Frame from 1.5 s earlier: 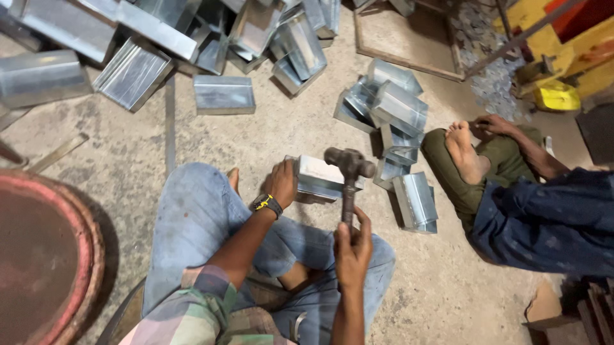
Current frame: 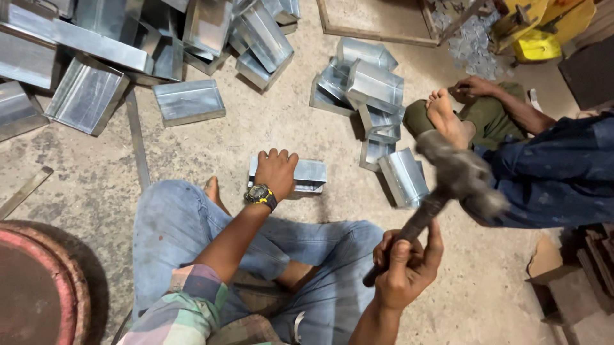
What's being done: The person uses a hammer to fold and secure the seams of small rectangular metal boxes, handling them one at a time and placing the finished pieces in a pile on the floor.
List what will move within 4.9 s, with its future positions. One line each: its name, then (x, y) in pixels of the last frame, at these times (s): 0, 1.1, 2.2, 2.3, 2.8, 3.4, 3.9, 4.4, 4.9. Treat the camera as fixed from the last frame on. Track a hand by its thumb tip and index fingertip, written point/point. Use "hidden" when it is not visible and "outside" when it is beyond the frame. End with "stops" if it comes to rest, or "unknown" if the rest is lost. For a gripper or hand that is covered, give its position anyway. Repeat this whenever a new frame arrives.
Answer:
ball-peen hammer: (434, 206) (352, 201) (356, 221) (360, 215) (358, 219) (326, 220) (314, 209) (319, 220) (333, 222)
rectangular sheet-metal box: (288, 174) (291, 176) (292, 199) (293, 192) hidden hidden hidden hidden hidden
rectangular sheet-metal box: (402, 178) (402, 178) (402, 178) (402, 178) (402, 178) (402, 178) (402, 178) (359, 193) (299, 179)
left hand: (290, 175)/(291, 163) (288, 175)/(292, 167) (297, 197)/(278, 190) (291, 176)/(287, 186) outside (311, 185)/(310, 177) (385, 191)/(407, 182) (339, 195)/(340, 196) (279, 203)/(281, 198)
right hand: (403, 243)/(430, 221) (348, 233)/(357, 214) (352, 227)/(355, 219) (352, 223)/(355, 216) (349, 220)/(350, 218) (320, 241)/(330, 230) (309, 245)/(309, 242) (312, 242)/(323, 227) (330, 237)/(335, 231)

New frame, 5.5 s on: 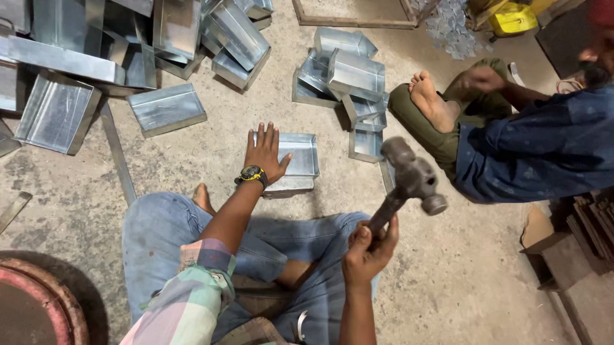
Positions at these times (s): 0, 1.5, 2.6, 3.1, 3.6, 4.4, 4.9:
ball-peen hammer: (393, 203) (354, 193) (333, 192) (335, 193) (342, 187) (370, 196) (336, 198)
rectangular sheet-metal box: (285, 155) (287, 180) (285, 156) (285, 162) (284, 187) (281, 180) (278, 178)
left hand: (289, 154)/(274, 127) (288, 181)/(291, 155) (297, 153)/(278, 129) (297, 157)/(277, 133) (296, 186)/(276, 157) (284, 182)/(283, 168) (287, 177)/(280, 162)
right hand: (363, 227)/(389, 212) (347, 220)/(359, 205) (331, 222)/(340, 205) (334, 220)/(343, 205) (335, 219)/(347, 201) (360, 230)/(377, 209) (334, 225)/(342, 206)

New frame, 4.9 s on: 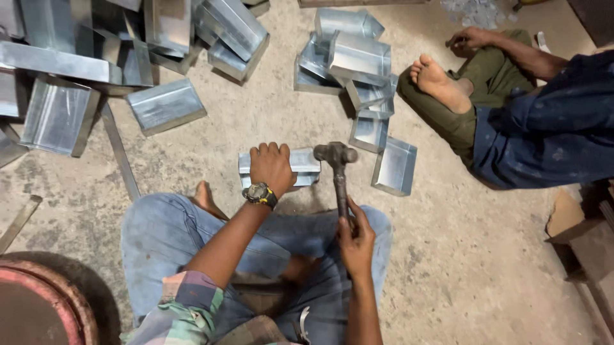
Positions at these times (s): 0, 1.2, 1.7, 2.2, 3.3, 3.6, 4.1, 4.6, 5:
ball-peen hammer: (341, 186) (347, 185) (307, 185) (370, 176) (304, 188) (294, 189) (287, 188) (299, 192) (316, 190)
rectangular sheet-metal box: (279, 168) (309, 159) (307, 154) (282, 164) (305, 165) (306, 166) (306, 165) (307, 166) (293, 167)
left hand: (289, 167)/(281, 151) (285, 172)/(278, 156) (284, 173)/(274, 157) (287, 156)/(288, 147) (267, 179)/(260, 166) (268, 180)/(261, 166) (267, 179)/(261, 167) (266, 174)/(260, 165) (262, 170)/(260, 156)
right hand: (340, 215)/(347, 195) (346, 224)/(356, 196) (318, 221)/(324, 195) (364, 213)/(376, 190) (309, 226)/(316, 204) (303, 224)/(307, 201) (301, 222)/(299, 197) (303, 227)/(305, 204) (320, 230)/(329, 204)

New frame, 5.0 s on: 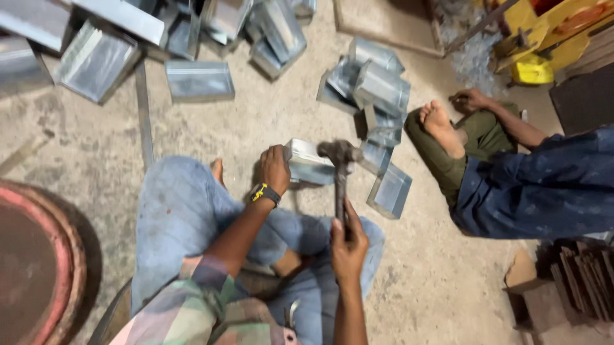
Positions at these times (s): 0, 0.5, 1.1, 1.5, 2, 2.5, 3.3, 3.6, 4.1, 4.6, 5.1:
ball-peen hammer: (340, 184) (379, 175) (376, 182) (398, 191) (385, 167) (408, 185) (385, 179) (440, 205) (328, 179) (319, 159) (306, 160)
rectangular sheet-metal box: (313, 163) (315, 157) (313, 153) (306, 148) (302, 150) (305, 155) (309, 153) (311, 158) (313, 163) (319, 158) (321, 158)
left hand: (284, 158)/(285, 145) (314, 143)/(315, 139) (298, 146)/(300, 123) (294, 147)/(299, 135) (300, 152)/(302, 141) (301, 151)/(305, 143) (289, 149)/(294, 131) (275, 154)/(273, 138) (282, 164)/(275, 146) stops
right hand: (335, 220)/(347, 200) (369, 211)/(383, 189) (371, 211)/(380, 192) (388, 221)/(401, 203) (370, 185)/(386, 168) (390, 214)/(406, 197) (376, 216)/(388, 198) (396, 226)/(425, 221) (318, 204)/(330, 185) (323, 196)/(329, 172) (315, 192)/(318, 169)

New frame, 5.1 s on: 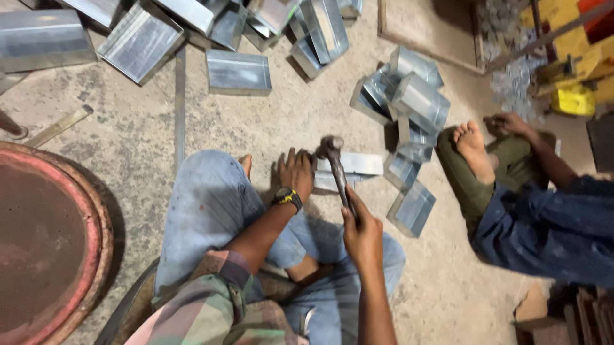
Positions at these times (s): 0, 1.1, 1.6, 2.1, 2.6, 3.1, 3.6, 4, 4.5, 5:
ball-peen hammer: (339, 174) (406, 207) (390, 192) (407, 221) (396, 211) (388, 223) (379, 223) (370, 217) (341, 208) (336, 221)
rectangular sheet-metal box: (347, 170) (339, 165) (340, 168) (329, 165) (334, 171) (323, 188) outside hidden hidden hidden
rectangular sheet-metal box: (411, 209) (411, 209) (411, 209) (411, 209) (411, 209) (411, 209) (411, 209) (411, 209) (411, 209) (386, 227)
left hand: (309, 168)/(305, 150) (325, 149)/(331, 134) (340, 156)/(347, 145) (325, 161)/(331, 153) (333, 166)/(339, 156) (325, 183)/(315, 177) outside (313, 115)/(307, 101) (381, 237)/(405, 225) (366, 222)/(363, 220)
right hand: (344, 208)/(350, 186) (394, 238)/(410, 220) (386, 228)/(397, 207) (396, 250)/(408, 234) (383, 240)/(396, 224) (379, 236)/(389, 224) (370, 233)/(382, 222) (364, 229)/(377, 219) (327, 243)/(331, 231) (325, 240)/(326, 239)

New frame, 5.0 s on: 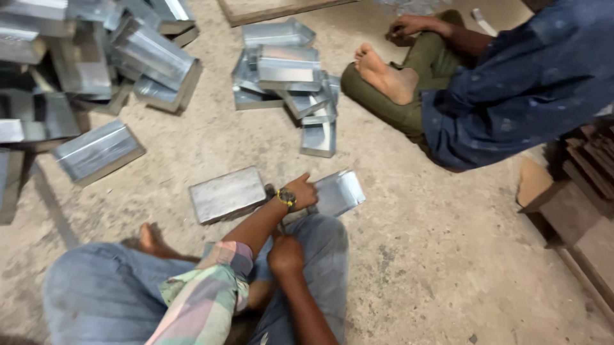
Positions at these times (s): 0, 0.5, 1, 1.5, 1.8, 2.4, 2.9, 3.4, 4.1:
ball-peen hammer: (276, 218) (282, 216) (298, 195) (298, 183) (304, 190) (319, 190) (291, 177) (310, 185) (332, 189)
rectangular sheet-metal box: (336, 194) (232, 176) (231, 170) (235, 163) (233, 163) (236, 187) (233, 189) (247, 189) (235, 163)
left hand: (310, 201)/(307, 202) (277, 177)/(273, 178) (242, 171)/(217, 148) (245, 167)/(225, 139) (245, 169)/(227, 139) (252, 197)/(231, 161) (252, 203)/(232, 173) (233, 162)/(229, 151) (252, 174)/(227, 140)
right hand: (274, 243)/(277, 241) (285, 239)/(279, 230) (296, 226)/(306, 205) (295, 218)/(303, 204) (307, 225)/(309, 213) (315, 227)/(319, 209) (297, 210)/(299, 199) (312, 212)/(313, 204) (320, 227)/(320, 204)

